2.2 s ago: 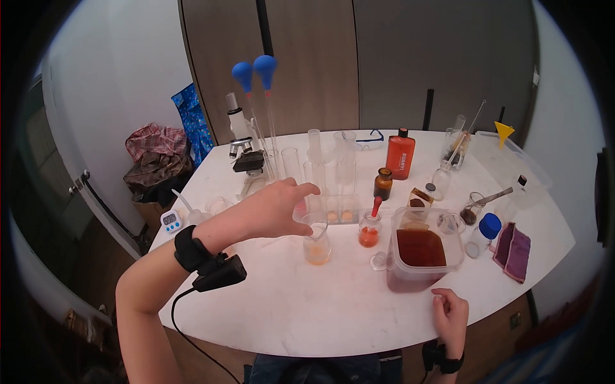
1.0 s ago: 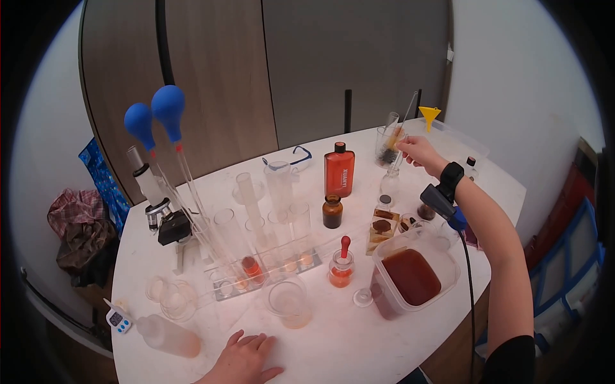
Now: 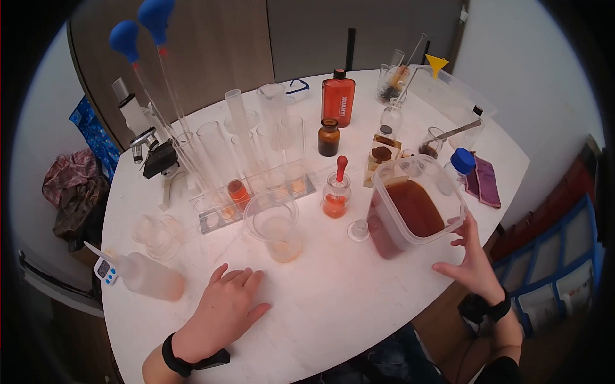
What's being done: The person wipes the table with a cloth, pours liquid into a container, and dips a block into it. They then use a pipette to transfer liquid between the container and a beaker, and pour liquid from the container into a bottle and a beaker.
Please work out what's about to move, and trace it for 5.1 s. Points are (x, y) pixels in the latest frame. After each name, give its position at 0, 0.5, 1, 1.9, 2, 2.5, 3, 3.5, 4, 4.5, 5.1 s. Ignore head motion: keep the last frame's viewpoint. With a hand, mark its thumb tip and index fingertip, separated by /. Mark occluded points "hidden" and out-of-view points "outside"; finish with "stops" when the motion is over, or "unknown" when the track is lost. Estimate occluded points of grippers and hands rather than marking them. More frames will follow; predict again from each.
clear plastic tub of red-brown liquid: (413, 206) (413, 208) (411, 202) (424, 193) (429, 193) (408, 209) (395, 213) (391, 216) (392, 215) (396, 214) (400, 218)
translucent plastic funnel: (272, 217) (272, 217) (272, 217) (268, 223) (271, 219) (301, 243) (303, 252) stops
small glass beaker: (283, 242) (283, 242) (283, 242) (280, 243) (282, 243) (302, 264) (309, 270) stops
left hand: (264, 307)/(259, 276) (266, 311)/(261, 279) (266, 313)/(261, 283) (290, 253)/(275, 222) (291, 249)/(279, 224) (317, 279)/(309, 248) (319, 281)/(311, 251) (322, 283)/(309, 249) (323, 286)/(310, 256) (323, 286)/(311, 258) (318, 287)/(311, 259)
right hand: (436, 263)/(464, 203) (392, 247)/(454, 196) (393, 234)/(452, 184) (418, 233)/(464, 163) (423, 237)/(469, 161) (409, 270)/(456, 167) (398, 273)/(455, 168) (393, 279)/(453, 164) (396, 278)/(454, 163) (397, 276)/(458, 163) (402, 278)/(464, 163)

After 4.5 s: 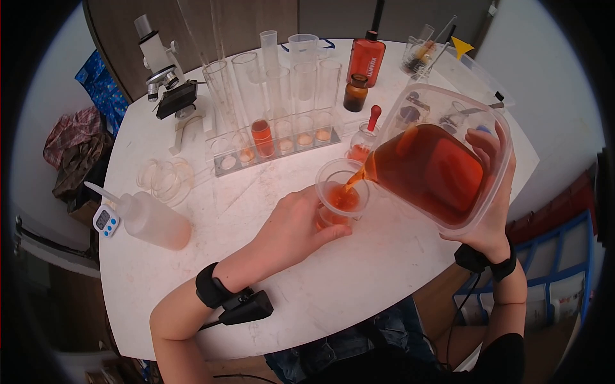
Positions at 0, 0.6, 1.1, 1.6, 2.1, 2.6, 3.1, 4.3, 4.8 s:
clear plastic tub of red-brown liquid: (436, 161) (439, 166) (442, 160) (437, 159) (440, 162) (459, 167) (461, 173) (462, 174) (454, 173)
translucent plastic funnel: (344, 187) (343, 187) (343, 185) (342, 186) (340, 185) (341, 185) (343, 187) (354, 169) (463, 41)
small glass beaker: (334, 217) (335, 214) (336, 214) (335, 213) (335, 214) (334, 215) (333, 218) (354, 195) (453, 106)
left hand: (351, 234)/(339, 204) (344, 236)/(338, 206) (343, 234)/(338, 203) (342, 233)/(339, 199) (343, 235)/(338, 203) (343, 235)/(340, 203) (345, 238)/(345, 199) (367, 207)/(356, 169) (477, 117)/(450, 65)
right hand: (429, 228)/(495, 124) (434, 230)/(499, 126) (443, 220)/(501, 121) (445, 216)/(497, 125) (444, 219)/(497, 128) (459, 211)/(507, 130) (459, 200)/(494, 150) (452, 216)/(490, 167) (475, 216)/(491, 173)

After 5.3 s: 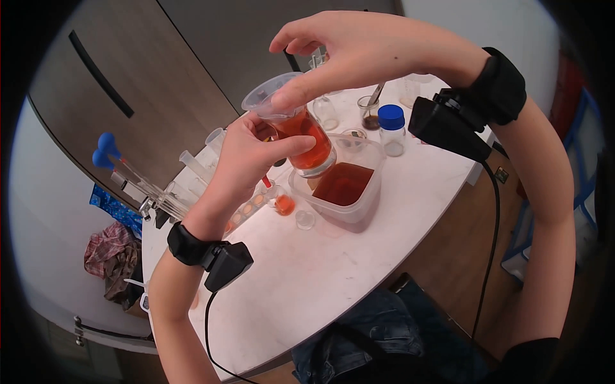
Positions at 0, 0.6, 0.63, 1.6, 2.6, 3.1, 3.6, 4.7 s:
translucent plastic funnel: (274, 99) (265, 76) (263, 74) hidden (171, 100) (156, 174) (188, 199) (341, 99)
small glass beaker: (306, 140) (302, 138) (301, 139) hidden (214, 181) (194, 234) (215, 249) (227, 257)
right hand: (289, 100)/(301, 41) (270, 75)/(264, 40) (268, 70)/(263, 35) unknown

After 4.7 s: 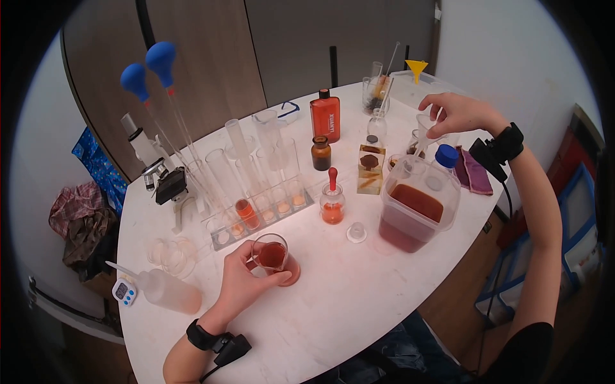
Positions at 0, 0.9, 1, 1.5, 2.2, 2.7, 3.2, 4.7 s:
translucent plastic funnel: (428, 129) (417, 159) (417, 159) (417, 159) (420, 142) (455, 103) (298, 242) (222, 191)
small glass beaker: (276, 260) (277, 250) (276, 242) (264, 227) (237, 241) stops
small glass beaker: (415, 169) (415, 169) (415, 169) (415, 169) (415, 159) (445, 142) (312, 282) (302, 261)
left hand: (287, 274)/(274, 251) (285, 263)/(272, 237) (283, 255)/(270, 229) (270, 234)/(257, 212) (245, 247)/(230, 225) (258, 293)/(216, 260) (340, 298)/(299, 254) (317, 281)/(296, 252)
right hand: (432, 135)/(425, 111) (458, 176)/(453, 160) (462, 188)/(459, 169) (431, 197)/(434, 172) (411, 161)/(424, 136) (451, 143)/(444, 85) (337, 312)/(313, 196) (211, 227)/(200, 157)

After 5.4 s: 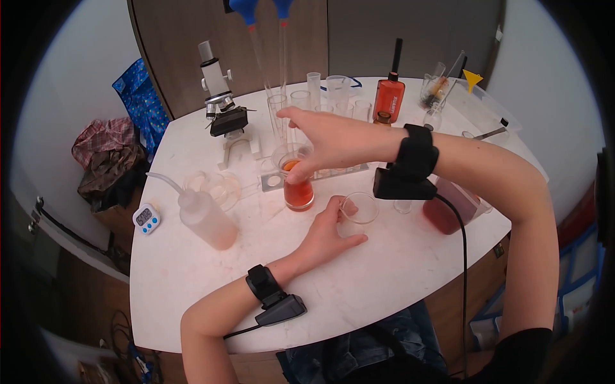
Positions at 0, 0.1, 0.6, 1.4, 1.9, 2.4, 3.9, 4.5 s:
clear plastic tub of red-brown liquid: (452, 206) (452, 206) (452, 206) (463, 189) (463, 203) (471, 206) (481, 183) (430, 160)
translucent plastic funnel: (291, 159) (295, 162) (295, 162) (295, 162) (292, 159) (272, 129) (362, 174) (361, 186)
left hand: (363, 238)/(351, 205) (364, 238)/(350, 206) (363, 240)/(347, 204) (317, 215)/(282, 189) (313, 167)/(279, 137) (294, 134)/(261, 108) (374, 193)/(339, 142) (379, 212)/(343, 151)
right hand: (295, 181)/(285, 119) (333, 157)/(322, 91) (467, 228)/(505, 166) (462, 214)/(500, 168) (465, 235)/(502, 174) (473, 241)/(508, 179) (487, 217)/(518, 144) (441, 204)/(473, 114)

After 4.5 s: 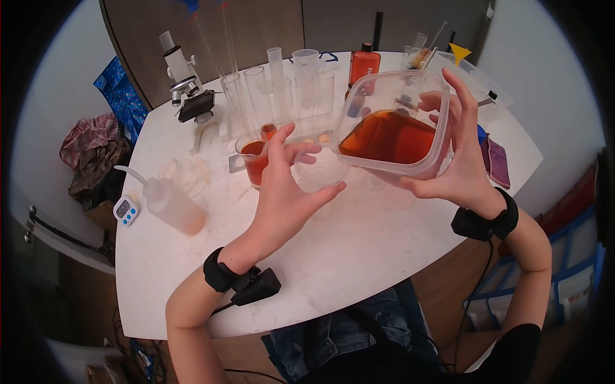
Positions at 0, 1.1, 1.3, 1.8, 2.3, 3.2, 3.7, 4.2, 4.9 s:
right hand: (407, 179)/(441, 73) (408, 176)/(429, 74) (408, 176)/(429, 74) (411, 175)/(430, 74) (411, 176)/(430, 74) (411, 175)/(427, 71) (411, 177)/(426, 71) (410, 175)/(426, 70) (410, 173)/(436, 70)

